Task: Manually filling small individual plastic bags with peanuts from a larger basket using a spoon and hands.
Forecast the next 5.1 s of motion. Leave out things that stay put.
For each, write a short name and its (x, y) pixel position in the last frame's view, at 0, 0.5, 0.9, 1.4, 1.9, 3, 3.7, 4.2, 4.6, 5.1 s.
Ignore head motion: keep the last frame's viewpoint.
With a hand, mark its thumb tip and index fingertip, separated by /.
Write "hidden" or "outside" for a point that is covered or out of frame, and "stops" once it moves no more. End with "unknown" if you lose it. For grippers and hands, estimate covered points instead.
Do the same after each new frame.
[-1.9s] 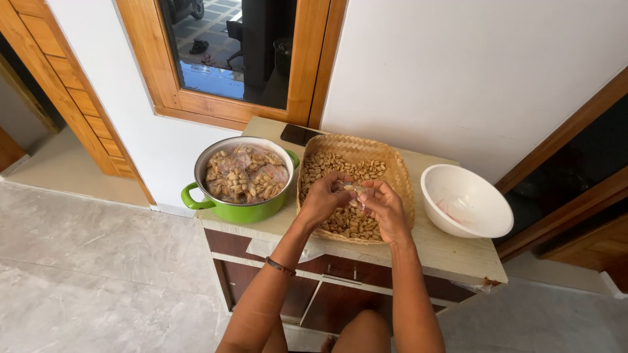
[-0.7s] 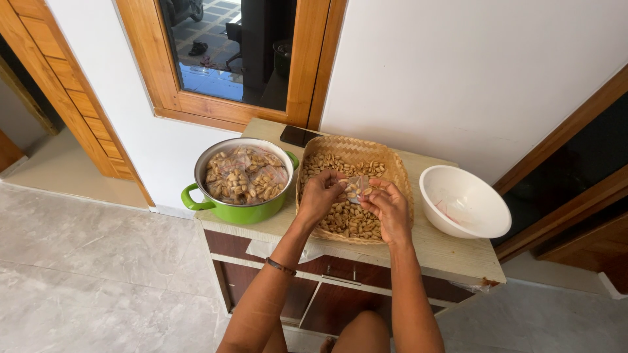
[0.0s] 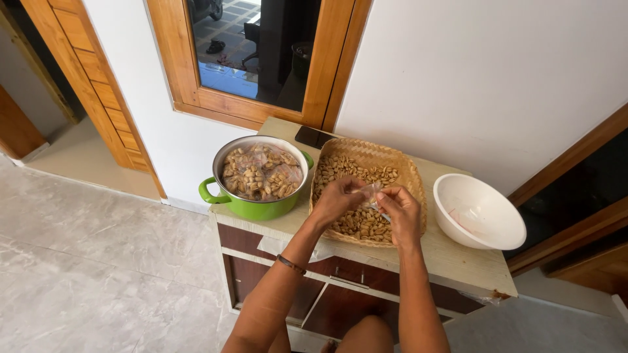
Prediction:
small clear plastic bag of peanuts: (368, 197) (365, 214) (366, 208) (369, 206) (367, 198) (258, 155) (256, 165) hidden hidden hidden
left hand: (364, 197)/(365, 188) (368, 199)/(370, 198) (367, 188)/(370, 190) (369, 204)/(372, 194) (365, 197)/(365, 185) (273, 131)/(276, 125) (273, 153)/(272, 149) (291, 160)/(281, 142) (301, 168)/(301, 153) (295, 179)/(302, 167)
right hand: (378, 193)/(380, 191) (375, 197)/(377, 190) (375, 196)/(373, 194) (377, 197)/(379, 195) (378, 195)/(382, 183) (391, 193)/(392, 181) (392, 192)/(392, 182) (409, 185)/(410, 173) (462, 204)/(463, 194) (458, 221)/(454, 214)

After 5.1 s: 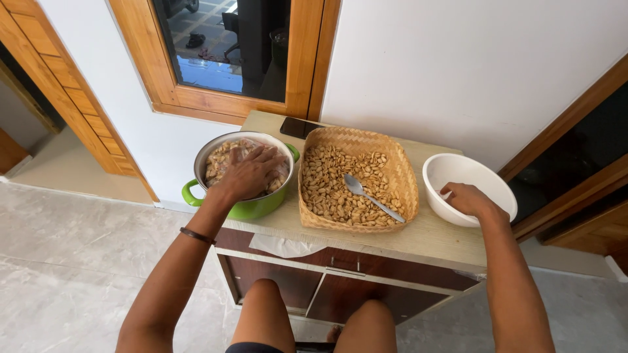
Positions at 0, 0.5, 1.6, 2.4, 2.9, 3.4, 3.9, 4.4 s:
small clear plastic bag: hidden (453, 196) (465, 192) (462, 196) (476, 188) (416, 172) (372, 175) (395, 166)
left hand: (279, 174)/(285, 160) (283, 160)/(283, 148) (286, 166)/(284, 156) (360, 211)/(361, 202) (358, 202)/(358, 197) (363, 184)/(364, 172) (351, 178)/(354, 175) (346, 174)/(347, 166)
right hand: (447, 200)/(443, 194) (456, 190)/(451, 188) (473, 181)/(470, 177) (461, 183)/(473, 191) (485, 180)/(486, 170) (438, 157)/(427, 146) (396, 160)/(383, 152) (399, 169)/(394, 167)

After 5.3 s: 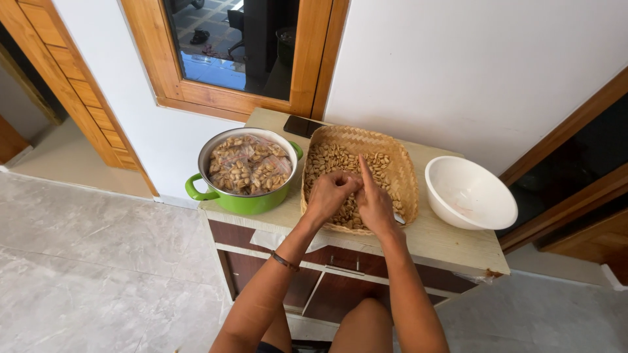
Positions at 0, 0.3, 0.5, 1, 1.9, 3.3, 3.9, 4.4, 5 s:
small clear plastic bag: (355, 188) (358, 187) (359, 192) (361, 197) (356, 206) (366, 196) stops
left hand: (357, 181)/(354, 190) (351, 174)/(352, 182) (359, 181)/(359, 189) (364, 190)/(360, 192) (358, 192)/(356, 200) (367, 205)/(376, 181) (368, 203)/(375, 175) (367, 195)/(366, 172) (367, 195)/(366, 175)
right hand: (361, 193)/(363, 158) (360, 194)/(366, 166) (359, 192)/(357, 184) (367, 195)/(359, 193) (361, 202)/(358, 203) (375, 194)/(367, 195) (369, 192)/(368, 191) (369, 192)/(374, 189) (367, 191)/(367, 186)

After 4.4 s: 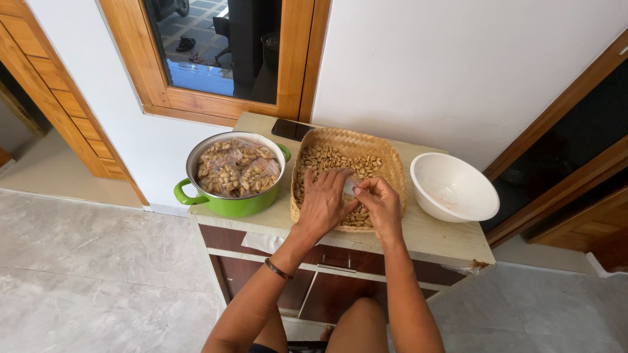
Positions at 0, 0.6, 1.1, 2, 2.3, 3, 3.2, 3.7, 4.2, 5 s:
small clear plastic bag: (351, 187) (350, 190) (349, 189) (350, 190) (350, 188) (343, 180) (331, 162) (331, 172) stops
metal spoon: hidden hidden hidden hidden hidden (361, 198) (358, 197) (369, 168) (372, 204) (382, 199)
left hand: (354, 193)/(352, 171) (353, 193)/(352, 173) (354, 194)/(349, 176) (357, 200)/(347, 172) (357, 202)/(347, 174) (355, 189)/(344, 171) (346, 169)/(330, 154) (344, 179)/(328, 159) stops
right hand: (356, 190)/(360, 187) (353, 189)/(353, 184) (352, 190)/(350, 184) (359, 193)/(357, 193) (360, 192)/(358, 192) (368, 199)/(368, 200) (375, 204)/(374, 210) (383, 184)/(379, 178) (387, 199)/(379, 206) (410, 192)/(399, 197)

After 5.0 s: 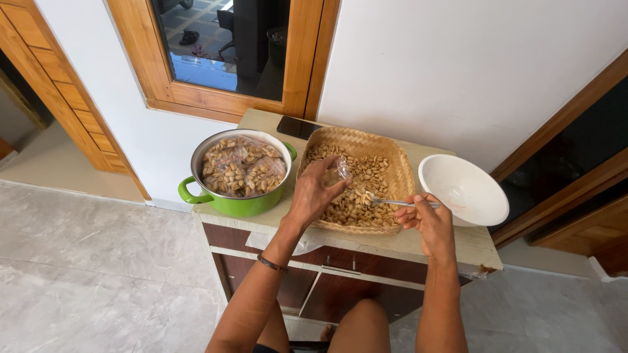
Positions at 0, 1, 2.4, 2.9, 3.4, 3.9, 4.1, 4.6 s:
small clear plastic bag: (339, 173) (342, 181) (345, 181) (339, 179) (339, 181) (344, 187) (350, 188) (351, 183)
metal spoon: (391, 202) (383, 179) (366, 166) (371, 170) (375, 201) (360, 212) stops
left hand: (350, 184)/(336, 159) (351, 192)/(346, 166) (352, 192)/(347, 165) (350, 185)/(342, 161) (347, 183)/(340, 167) (353, 195)/(352, 167) (354, 196)/(353, 169) (351, 183)/(348, 164)
right hand: (419, 195)/(408, 200) (426, 162)/(414, 168) (415, 132)/(404, 150) (425, 145)/(411, 159) (403, 179)/(394, 191) (406, 196)/(402, 194) (372, 195)/(363, 188) (364, 183)/(364, 180)

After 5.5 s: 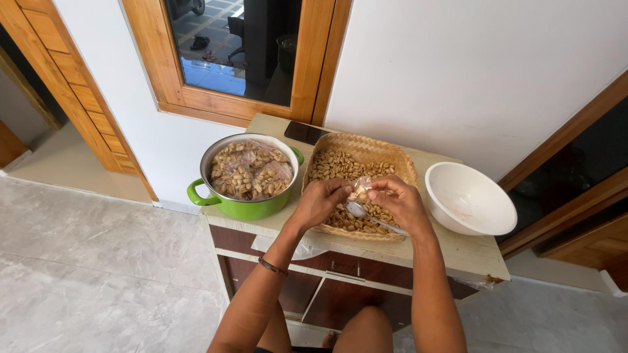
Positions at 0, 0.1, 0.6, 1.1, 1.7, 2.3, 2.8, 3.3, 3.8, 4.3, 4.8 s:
small clear plastic bag: (360, 190) (359, 192) (361, 188) (355, 194) (357, 198) (344, 202) (346, 216) (357, 202) stops
left hand: (350, 186)/(354, 193) (352, 187)/(357, 194) (336, 170)/(344, 169) (358, 189)/(356, 175) (353, 193)/(356, 193) (349, 193)/(353, 189) (349, 194)/(354, 188) (362, 219)/(366, 180) (361, 211)/(363, 184) (360, 213)/(358, 201) (361, 214)/(357, 202)
right hand: (368, 192)/(368, 186) (367, 192)/(365, 188) (379, 189)/(378, 190) (370, 196)/(368, 194) (362, 201)/(364, 185) (349, 229)/(349, 219) (355, 221)/(353, 223) (365, 196)/(365, 197) (373, 195)/(367, 197) (374, 199)/(368, 201) (369, 202)/(368, 200)

